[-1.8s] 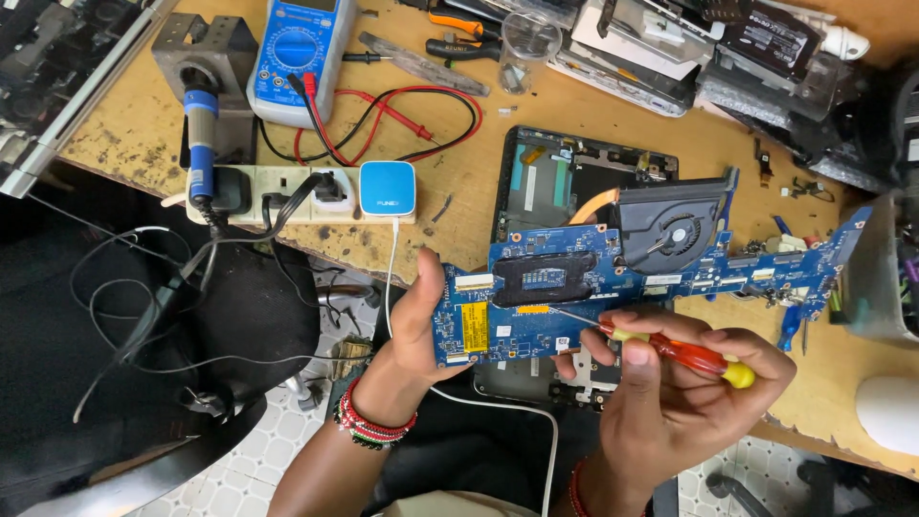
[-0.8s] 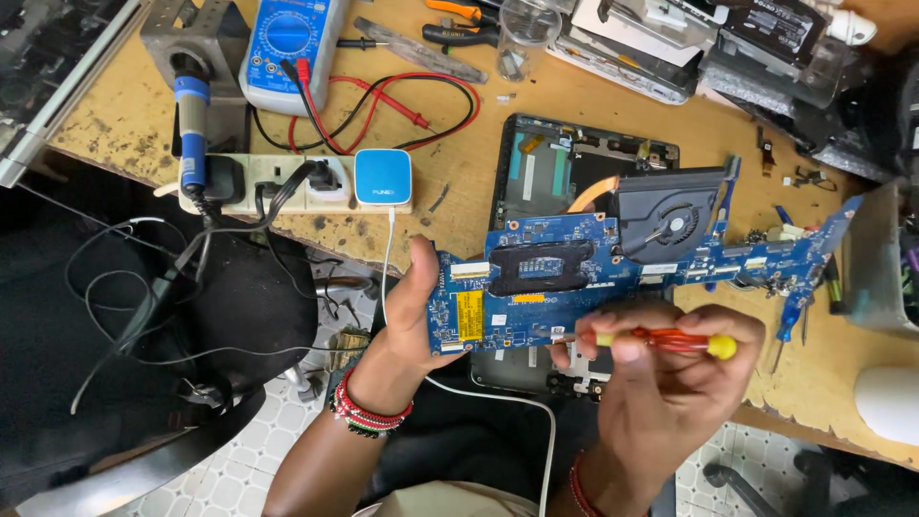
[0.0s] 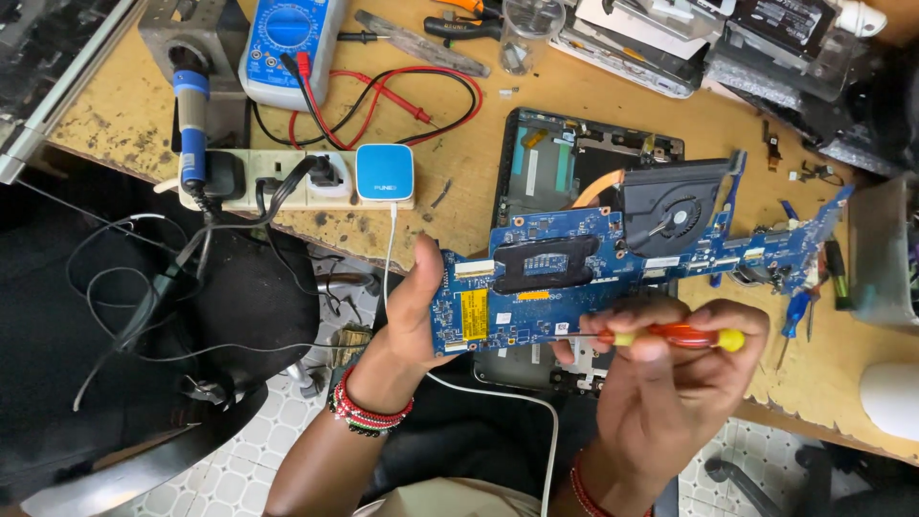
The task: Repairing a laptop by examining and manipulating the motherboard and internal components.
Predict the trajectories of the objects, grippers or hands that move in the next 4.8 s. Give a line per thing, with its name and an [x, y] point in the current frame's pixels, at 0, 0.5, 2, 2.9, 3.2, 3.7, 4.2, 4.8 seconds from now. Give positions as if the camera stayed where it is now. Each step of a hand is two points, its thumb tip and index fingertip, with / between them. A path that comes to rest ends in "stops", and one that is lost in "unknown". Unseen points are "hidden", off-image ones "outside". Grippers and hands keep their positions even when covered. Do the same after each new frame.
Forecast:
blue laptop motherboard with cooling fan: [615, 264] [620, 265] [619, 270] [622, 266] [624, 266] [627, 267] [630, 237] [647, 257]
red and yellow screwdriver: [650, 337] [659, 337] [659, 351] [659, 352] [660, 351] [673, 353] [621, 354] [624, 337]
small strip of orange tape: [533, 294] [535, 296] [532, 303] [534, 297] [536, 298] [537, 300] [572, 293] hidden
left hand: [415, 243]/[514, 229] [416, 245]/[524, 244] [408, 257]/[525, 244] [410, 238]/[522, 217] [413, 240]/[530, 229] [409, 241]/[555, 206] [499, 357]/[572, 196] [572, 438]/[612, 255]
right hand: [638, 335]/[693, 327] [651, 323]/[717, 340] [643, 343]/[701, 346] [649, 343]/[722, 361] [648, 338]/[713, 366] [665, 345]/[724, 359] [590, 319]/[606, 311] [585, 314]/[597, 305]

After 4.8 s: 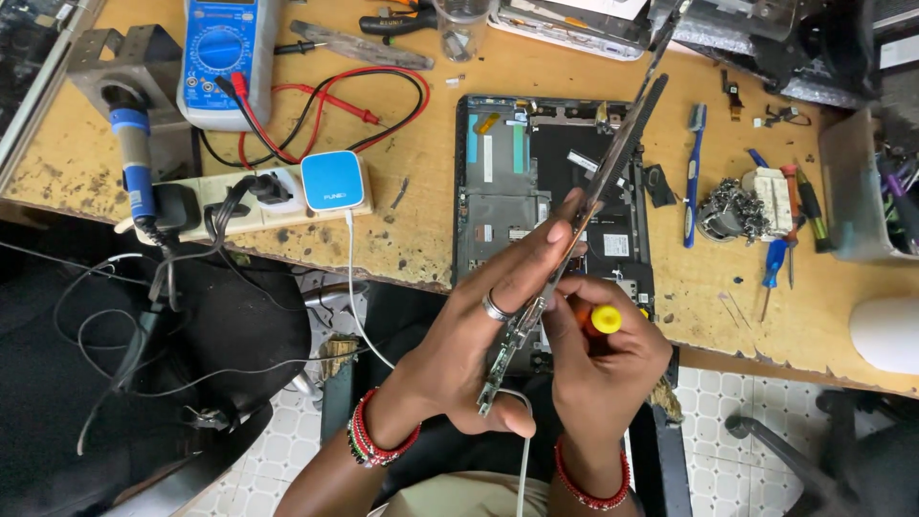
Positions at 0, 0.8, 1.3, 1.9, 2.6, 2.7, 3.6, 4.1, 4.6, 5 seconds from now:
blue laptop motherboard with cooling fan: [577, 237] [577, 241] [569, 234] [542, 214] [549, 219] [552, 224] [574, 243] [583, 246] [564, 234] [565, 234]
red and yellow screwdriver: [589, 316] [586, 314] [584, 328] [693, 308] [753, 293] [746, 317] [600, 358] [601, 339] [778, 320] [785, 311]
small strip of orange tape: hidden hidden hidden [639, 278] hidden hidden hidden hidden [683, 270] [683, 270]
left hand: [521, 432]/[549, 238] [515, 415]/[561, 223] [480, 388]/[548, 213] [360, 301]/[492, 163] [386, 282]/[505, 182] [387, 281]/[506, 167] [515, 413]/[548, 248] [512, 410]/[562, 245] [371, 288]/[538, 191] [359, 284]/[538, 193]
right hand: [548, 298]/[558, 288] [560, 304]/[556, 300] [556, 310]/[556, 313] [655, 287]/[662, 285] [706, 269]/[719, 282] [697, 277]/[706, 292] [552, 323]/[566, 305] [564, 313]/[574, 299] [765, 280]/[782, 269] [764, 273]/[770, 253]

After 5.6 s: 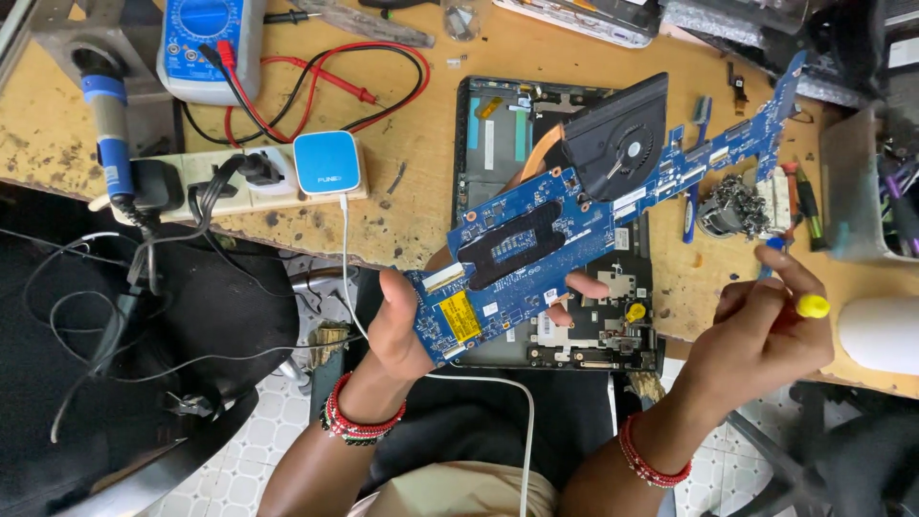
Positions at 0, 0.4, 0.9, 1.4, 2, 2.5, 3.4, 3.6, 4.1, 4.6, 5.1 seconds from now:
red and yellow screwdriver: [801, 307] [773, 338] [766, 352] [628, 392] [595, 381] [589, 379] [582, 372] [588, 370] stops
left hand: [372, 275]/[546, 177] [371, 258]/[551, 180] [375, 259]/[555, 182] [393, 288]/[525, 220] [387, 304]/[500, 245] [392, 309]/[506, 254] [396, 305]/[506, 247] [394, 306]/[503, 250] [401, 310]/[508, 251] stops
right hand: [777, 280]/[756, 263] [757, 274]/[738, 284] [770, 293]/[780, 253] [693, 431]/[597, 356] [540, 330]/[586, 349] [541, 327]/[589, 349] [542, 320]/[591, 338] [543, 321]/[593, 335] [550, 317]/[596, 332] stops

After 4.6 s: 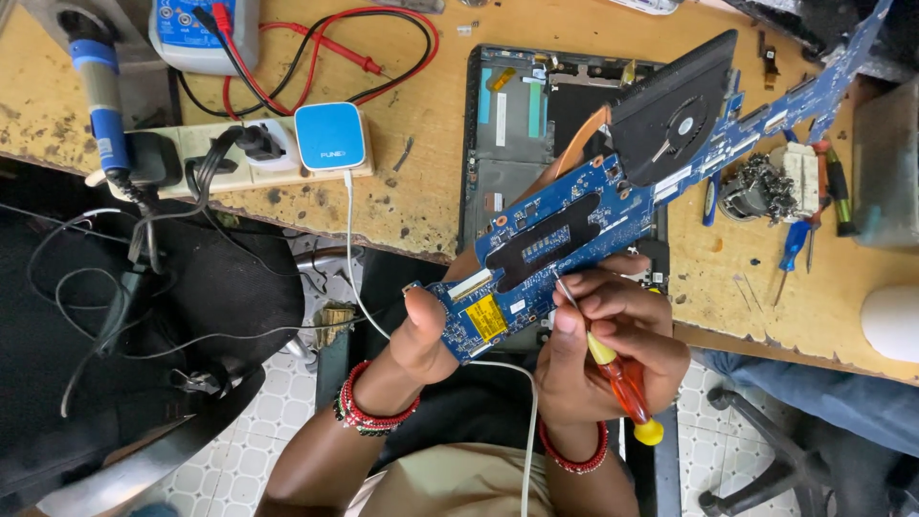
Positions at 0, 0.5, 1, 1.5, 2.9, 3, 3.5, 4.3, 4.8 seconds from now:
blue laptop motherboard with cooling fan: [620, 213] [621, 211] [621, 212] hidden [615, 211] [614, 211] [613, 210] [611, 209] [603, 198]
red and yellow screwdriver: [607, 363] [608, 362] [612, 361] [611, 357] [600, 360] [601, 358] [603, 357] [600, 353] [625, 354]
right hand: [565, 311]/[614, 327] [567, 310]/[615, 330] [571, 313]/[618, 325] [573, 300]/[618, 317] [556, 312]/[598, 327] [556, 311]/[598, 327] [558, 305]/[598, 324] [552, 305]/[594, 321] [580, 306]/[620, 319]

